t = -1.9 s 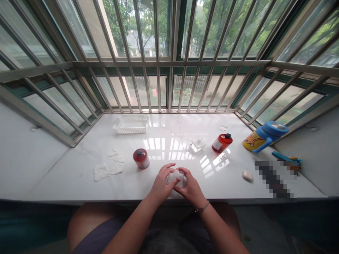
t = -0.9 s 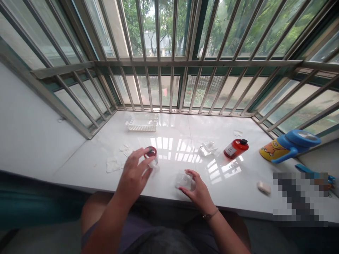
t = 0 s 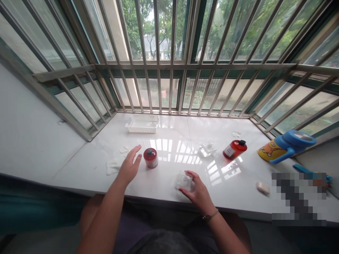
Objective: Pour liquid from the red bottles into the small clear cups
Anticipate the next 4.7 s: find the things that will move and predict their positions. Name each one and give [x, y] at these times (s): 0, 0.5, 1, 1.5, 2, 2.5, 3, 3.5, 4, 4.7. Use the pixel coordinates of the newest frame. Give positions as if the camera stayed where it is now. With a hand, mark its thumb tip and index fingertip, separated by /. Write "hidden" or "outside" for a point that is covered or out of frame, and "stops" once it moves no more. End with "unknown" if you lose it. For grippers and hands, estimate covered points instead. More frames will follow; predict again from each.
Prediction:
red bottle: [151, 158] [159, 162] [161, 163] [161, 163] [162, 163] [162, 164] [162, 164] [162, 162] [170, 181] [207, 195]
black bottle cap: [150, 152] [157, 155] [160, 157] [160, 156] [160, 157] [153, 162] [146, 168] stops
left hand: [140, 155]/[141, 147] [161, 156]/[158, 153] [165, 158]/[160, 153] [166, 158]/[161, 153] [165, 157]/[161, 154] [140, 163]/[145, 157] [142, 168]/[147, 159] [169, 168]/[160, 154] [175, 194]/[171, 167] [185, 193]/[183, 167]
right hand: [182, 188]/[187, 173] [182, 187]/[187, 172] [181, 187]/[187, 172] [181, 187]/[187, 172] [181, 187]/[187, 172] [182, 187]/[187, 172] [182, 187]/[186, 172] [180, 188]/[187, 170] [180, 201]/[188, 182] [198, 200]/[210, 184]

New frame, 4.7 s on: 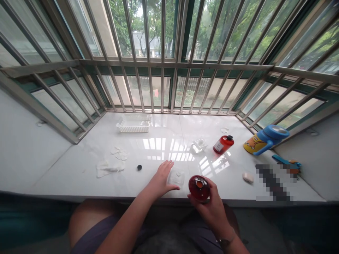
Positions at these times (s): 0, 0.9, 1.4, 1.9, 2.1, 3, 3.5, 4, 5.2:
red bottle: [200, 189] [191, 180] [194, 177] [196, 175] [196, 175] [196, 175] [197, 174] [197, 174] [200, 172]
small clear square container: [176, 179] [171, 183] stops
left hand: [179, 189]/[176, 165] [175, 196]/[173, 172] stops
right hand: [191, 195]/[202, 178] [194, 182]/[190, 170] [196, 179]/[190, 168] [196, 179]/[189, 168] [196, 178]/[189, 168] [196, 177]/[189, 167] [197, 177]/[189, 167] [197, 177]/[189, 167] [200, 176]/[192, 166]

